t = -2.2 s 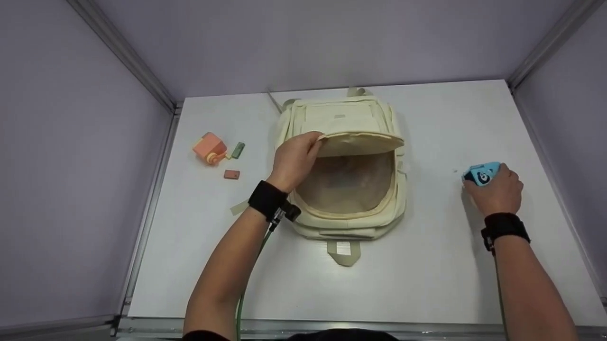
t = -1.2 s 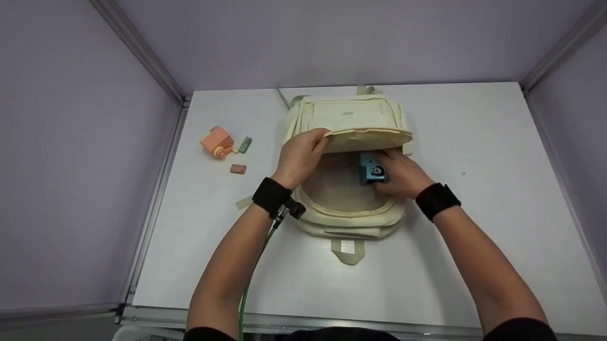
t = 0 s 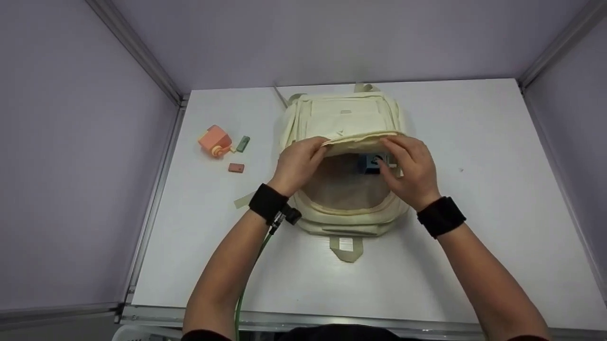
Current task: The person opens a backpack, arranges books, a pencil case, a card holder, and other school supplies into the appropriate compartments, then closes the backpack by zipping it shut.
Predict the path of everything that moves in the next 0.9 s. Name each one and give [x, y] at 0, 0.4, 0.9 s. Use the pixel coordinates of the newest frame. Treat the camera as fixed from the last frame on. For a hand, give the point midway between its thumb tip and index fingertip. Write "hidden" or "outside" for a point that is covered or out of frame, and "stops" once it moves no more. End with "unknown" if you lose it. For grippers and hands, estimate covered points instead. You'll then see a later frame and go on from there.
right hand: [381, 150] [353, 153] unknown

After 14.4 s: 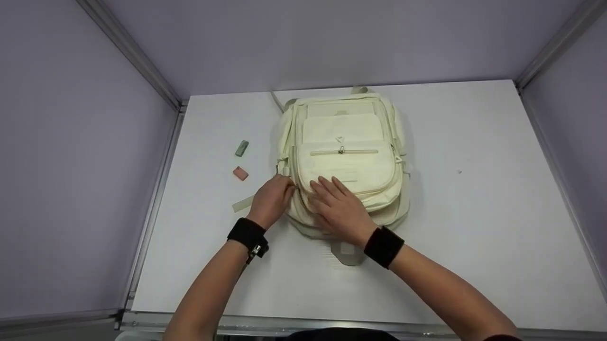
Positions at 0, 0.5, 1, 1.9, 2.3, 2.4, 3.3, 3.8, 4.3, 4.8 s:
left hand: [296, 186] [295, 186] [295, 191] [306, 213] [304, 212] [304, 212] [321, 220] [345, 222] [348, 221] [341, 215]
right hand: [313, 205] [337, 212] [338, 213] [338, 213] [348, 213] [353, 213] [363, 205] [365, 205] [354, 216] [353, 215]

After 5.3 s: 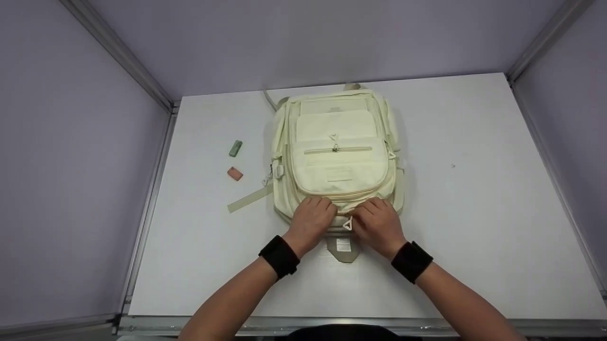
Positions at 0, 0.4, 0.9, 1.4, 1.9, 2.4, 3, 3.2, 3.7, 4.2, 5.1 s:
left hand: [331, 210] [330, 210] [330, 209] [365, 207] [371, 203] [368, 203] [365, 203] [369, 201] [389, 188] stops
right hand: [353, 212] [369, 209] [385, 204] [384, 205] [383, 207] [393, 199] [399, 184] [399, 185] [402, 186] [404, 186] [401, 165]

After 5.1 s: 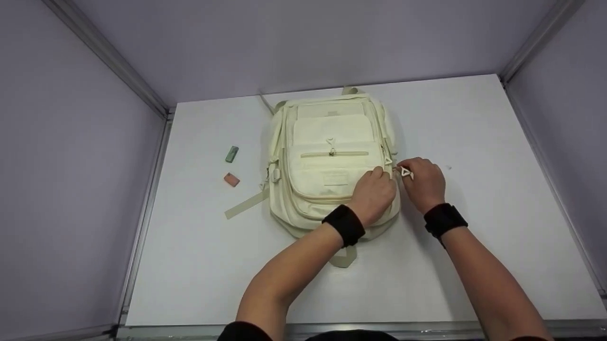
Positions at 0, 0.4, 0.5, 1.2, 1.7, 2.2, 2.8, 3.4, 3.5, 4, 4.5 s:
left hand: [386, 186] [385, 188] [385, 188] [385, 188] [385, 186] [382, 188] [364, 183] stops
right hand: [399, 166] [398, 158] [397, 156] [395, 144] [391, 137] [393, 139] [382, 144] [383, 148] [384, 150] [388, 162] unknown

